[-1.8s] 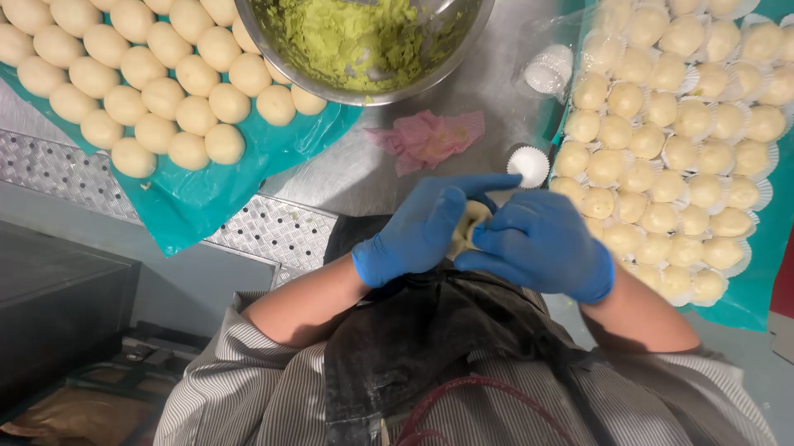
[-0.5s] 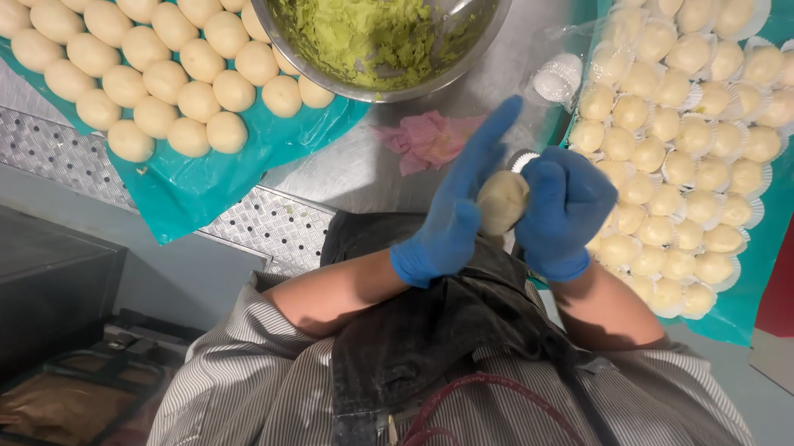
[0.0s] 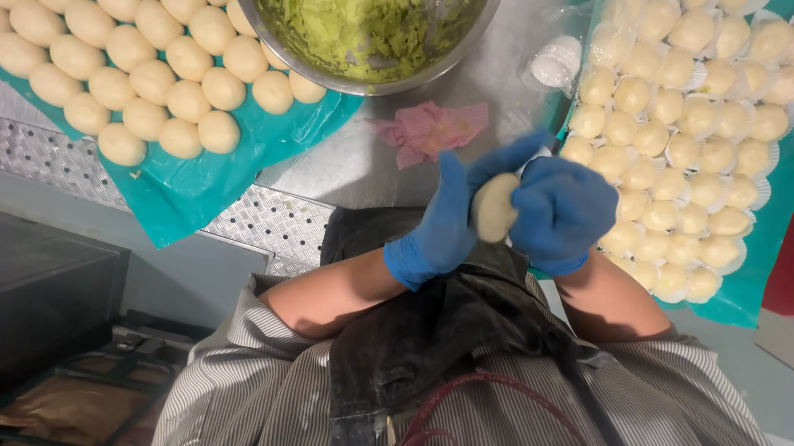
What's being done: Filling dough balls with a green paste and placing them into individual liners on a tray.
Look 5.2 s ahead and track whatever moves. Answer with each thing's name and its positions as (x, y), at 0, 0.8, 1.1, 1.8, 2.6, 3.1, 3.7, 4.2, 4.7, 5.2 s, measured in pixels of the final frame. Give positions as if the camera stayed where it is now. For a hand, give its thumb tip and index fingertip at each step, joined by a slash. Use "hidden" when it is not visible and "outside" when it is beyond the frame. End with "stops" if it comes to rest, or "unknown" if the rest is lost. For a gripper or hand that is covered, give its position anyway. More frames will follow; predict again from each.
filled dough ball: (496, 207) (489, 220) (495, 219) (514, 209) (515, 248) (488, 251) (487, 263) hidden hidden hidden
small stack of white paper liners: (538, 156) (538, 156) (538, 156) (538, 156) (538, 156) (538, 156) (538, 156) (538, 156) (532, 175) (529, 196)
left hand: (445, 153)/(535, 142) (463, 145)/(543, 152) (462, 166)/(517, 141) (456, 161)/(476, 105) (468, 215)/(490, 123) (459, 155)/(536, 165) (412, 161)/(530, 157) (432, 185)/(447, 125) (347, 151)/(379, 126) (499, 182)/(489, 134)
right hand: (522, 185)/(516, 200) (492, 244)/(509, 217) (505, 210)/(521, 210) (494, 219)/(491, 165) (506, 231)/(493, 213) (463, 265)/(466, 212) (459, 284)/(455, 228) (450, 240)/(444, 202) (541, 168)/(553, 158) (519, 169)/(518, 172)

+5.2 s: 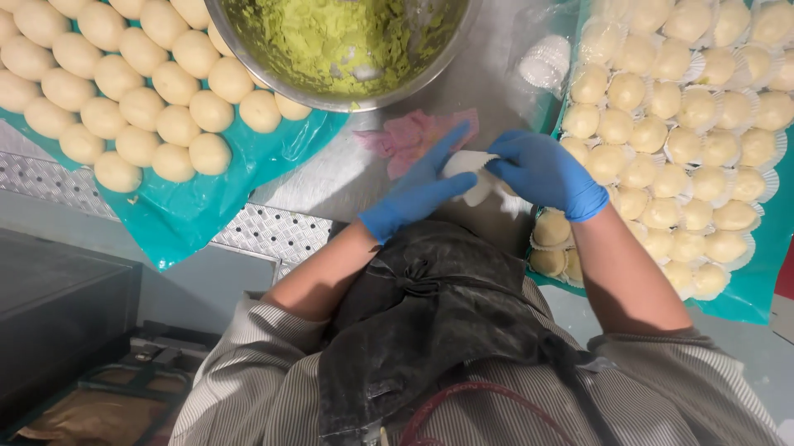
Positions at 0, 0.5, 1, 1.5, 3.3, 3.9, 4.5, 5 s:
pale dough ball: (259, 110) (259, 110) (259, 110) (259, 110) (259, 110) (259, 110) (259, 110) (318, 110)
single white paper liner: (469, 167) (414, 163) (447, 164) (451, 144) hidden hidden hidden hidden
small stack of white paper liners: (506, 188) (528, 178) stops
clear plastic bag of paper liners: (545, 63) (545, 63) (545, 63) (545, 63) (545, 63) (579, 66) (552, 60) (526, 62)
left hand: (475, 177)/(462, 128) (401, 142)/(420, 146) (460, 154)/(458, 146) (454, 154)/(458, 143) (399, 176)/(413, 163) (366, 188)/(391, 181) (378, 174)/(390, 164) (318, 98)/(304, 107)
right hand: (494, 162)/(495, 164) (554, 139)/(553, 123) (464, 170)/(467, 136) (459, 184)/(481, 124) outside (596, 63)/(595, 55) (551, 78)/(584, 30) (505, 184)/(511, 162)

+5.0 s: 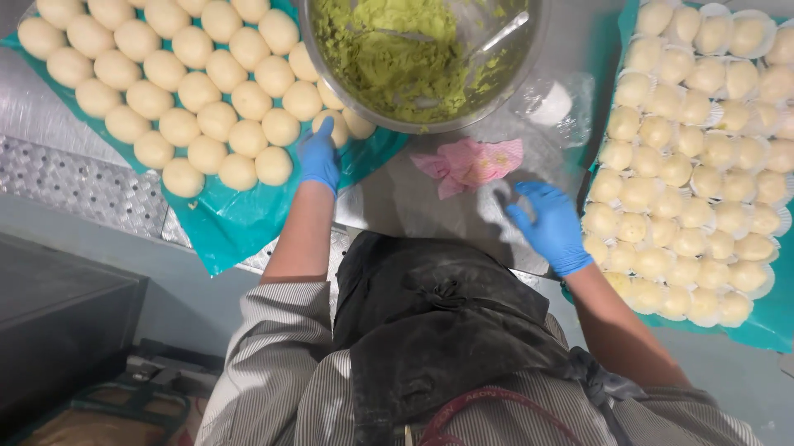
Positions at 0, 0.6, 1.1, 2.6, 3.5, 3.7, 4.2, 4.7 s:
pale dough ball: (330, 128) (501, 221) (543, 222) (491, 238) (406, 253) (418, 241) (493, 238) (501, 228)
left hand: (331, 116)/(316, 124) (455, 225)/(465, 218) (488, 216)/(489, 165) (482, 237)/(479, 211) (433, 241)/(432, 207) (438, 238)/(430, 201) (460, 221)/(453, 198) (452, 220)/(450, 205)
right hand: (505, 208)/(511, 188) (496, 197)/(475, 172) (501, 204)/(515, 171) (507, 218)/(505, 206) (471, 251)/(474, 196) (464, 213)/(467, 195) (479, 223)/(488, 195) (457, 227)/(467, 193)

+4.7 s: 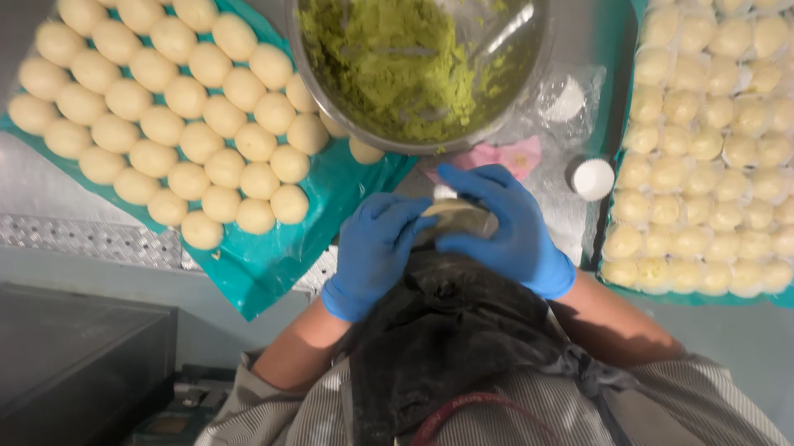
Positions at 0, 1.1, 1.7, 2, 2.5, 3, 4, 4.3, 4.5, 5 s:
pale dough ball: (458, 219) (363, 200) (363, 204) (359, 195) (381, 145) (387, 153) (355, 163) (382, 173) (380, 180) (395, 196)
metal spoon: (504, 33) (483, 90) (464, 101) (445, 98) (415, 149) (420, 161) (463, 102) (418, 81) stops
left hand: (434, 217)/(429, 202) (337, 190)/(358, 179) (335, 194)/(354, 183) (325, 185)/(355, 173) (377, 156)/(381, 123) (356, 154)/(376, 119) (366, 163)/(347, 137) (393, 184)/(372, 139) (389, 185)/(387, 142) (389, 195)/(399, 162)
right hand: (440, 224)/(446, 189) (521, 70)/(527, 71) (495, 102)/(498, 103) (476, 102)/(471, 98) (480, 162)/(447, 138) (496, 179)/(454, 149) (492, 127)/(480, 118) (408, 184)/(396, 126) (386, 194)/(379, 154) (429, 201)/(415, 186)

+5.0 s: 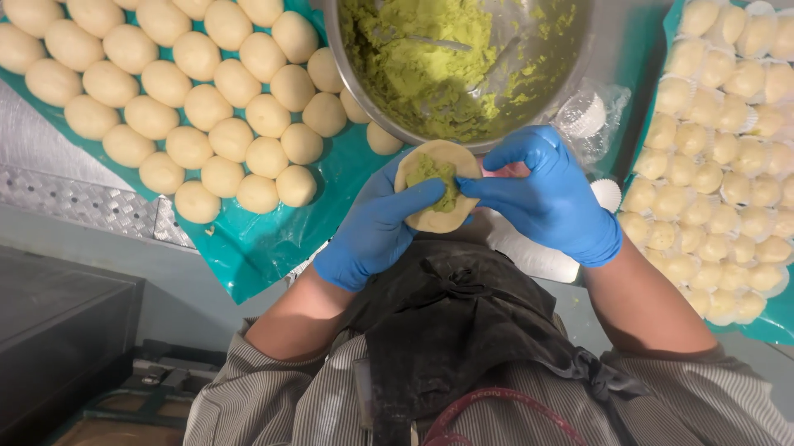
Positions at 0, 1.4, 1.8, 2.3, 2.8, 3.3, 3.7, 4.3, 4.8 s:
pale dough ball: (437, 186) (475, 238) (471, 199) (473, 224) (472, 229) (483, 209) (483, 231) (490, 222) (479, 206)
left hand: (431, 183)/(442, 152) (491, 213)/(516, 196) (479, 186)/(493, 156) (477, 196)/(503, 183) (480, 220)/(501, 216) (478, 201)/(504, 165) (492, 213)/(511, 186) (488, 216)/(516, 196) (491, 199)/(509, 165)
right hand: (472, 196)/(462, 178) (491, 232)/(494, 189) (511, 194)/(513, 193) (505, 208)/(506, 196) (492, 246)/(485, 196) (513, 210)/(515, 193) (494, 234)/(498, 200) (492, 237)/(505, 204) (508, 216)/(511, 202)

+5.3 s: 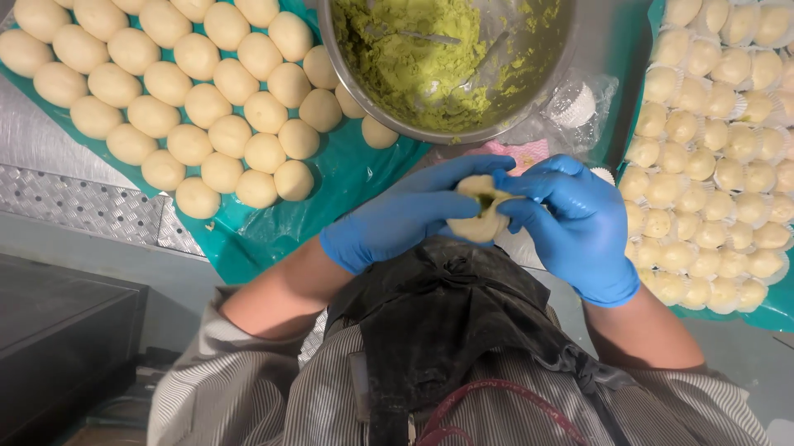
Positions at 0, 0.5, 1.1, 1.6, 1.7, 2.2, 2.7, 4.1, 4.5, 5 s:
pale dough ball: (480, 208) (478, 228) (452, 242) (474, 234) (466, 229) (484, 217) (482, 196) (606, 240) (641, 289) (612, 276)
small stack of white paper liners: (600, 180) (600, 180) (600, 180) (600, 180) (600, 180) (600, 180) (600, 180) (600, 180) (600, 180) (561, 175)
left hand: (474, 203)/(505, 160) (470, 214)/(507, 159) (416, 144)/(513, 148) (428, 144)/(532, 147) (428, 137)/(529, 133) (446, 146)/(511, 150) (416, 154)/(497, 125) (604, 188)/(643, 206) (566, 213)/(569, 195) (528, 201)/(527, 185)
right hand: (506, 204)/(505, 182) (493, 248)/(501, 201) (466, 272)/(488, 255) (483, 230)/(492, 224) (472, 227)/(485, 216) (495, 193)/(496, 208) (504, 179)/(503, 191) (622, 234)/(629, 230) (621, 245)/(630, 243) (647, 255)/(608, 249)

